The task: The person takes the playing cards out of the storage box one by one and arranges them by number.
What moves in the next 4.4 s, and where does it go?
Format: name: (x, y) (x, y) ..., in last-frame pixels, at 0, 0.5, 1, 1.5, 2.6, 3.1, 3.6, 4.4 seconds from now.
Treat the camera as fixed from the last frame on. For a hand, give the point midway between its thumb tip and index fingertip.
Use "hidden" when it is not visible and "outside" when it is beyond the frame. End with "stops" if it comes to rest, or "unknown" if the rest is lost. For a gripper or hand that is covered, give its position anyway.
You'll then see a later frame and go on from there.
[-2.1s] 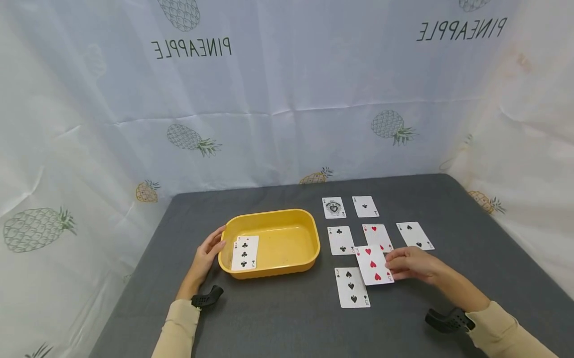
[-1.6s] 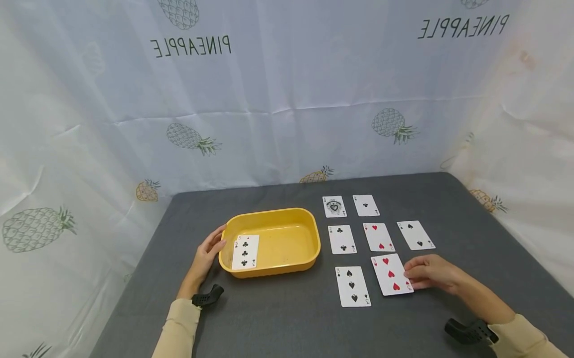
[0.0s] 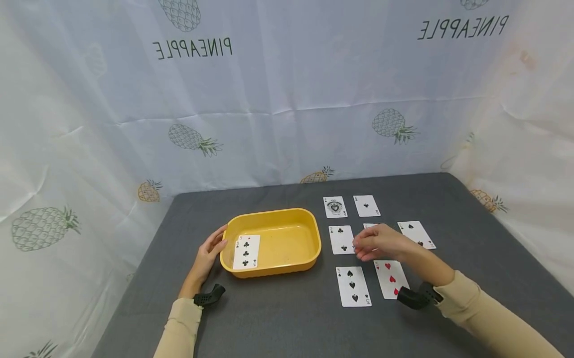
right hand: (355, 249) (312, 246) (278, 248) (260, 254) (248, 253) (248, 251) (250, 250) (259, 246)

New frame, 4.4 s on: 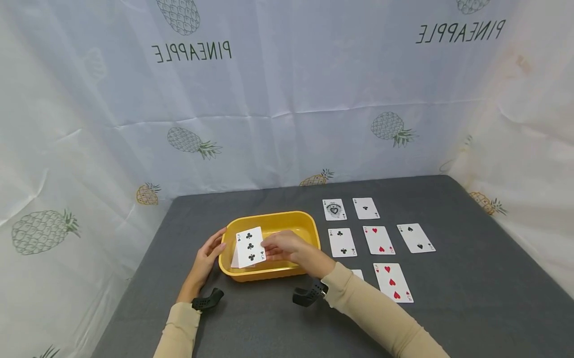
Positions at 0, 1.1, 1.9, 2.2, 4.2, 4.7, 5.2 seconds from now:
three of clubs card: (250, 247) (287, 243) (335, 241) (346, 244) hidden hidden (434, 286)
right hand: (258, 248) (299, 244) (346, 243) (357, 244) unknown

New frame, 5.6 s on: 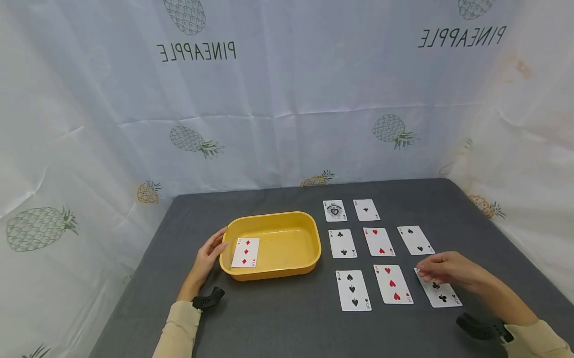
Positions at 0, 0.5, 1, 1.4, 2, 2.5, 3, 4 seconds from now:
right hand: (420, 273) (373, 260) (341, 252) (314, 250) (282, 250) (267, 251) (262, 251) (256, 250)

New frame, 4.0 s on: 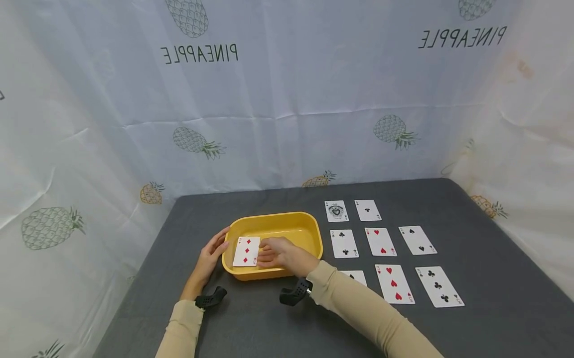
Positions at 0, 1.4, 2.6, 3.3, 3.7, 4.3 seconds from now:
three of diamonds card: (247, 252) (247, 248) (280, 244) (314, 239) (337, 241) (363, 243)
right hand: (258, 250) (253, 250) (291, 245) (327, 239) (350, 241) (377, 244)

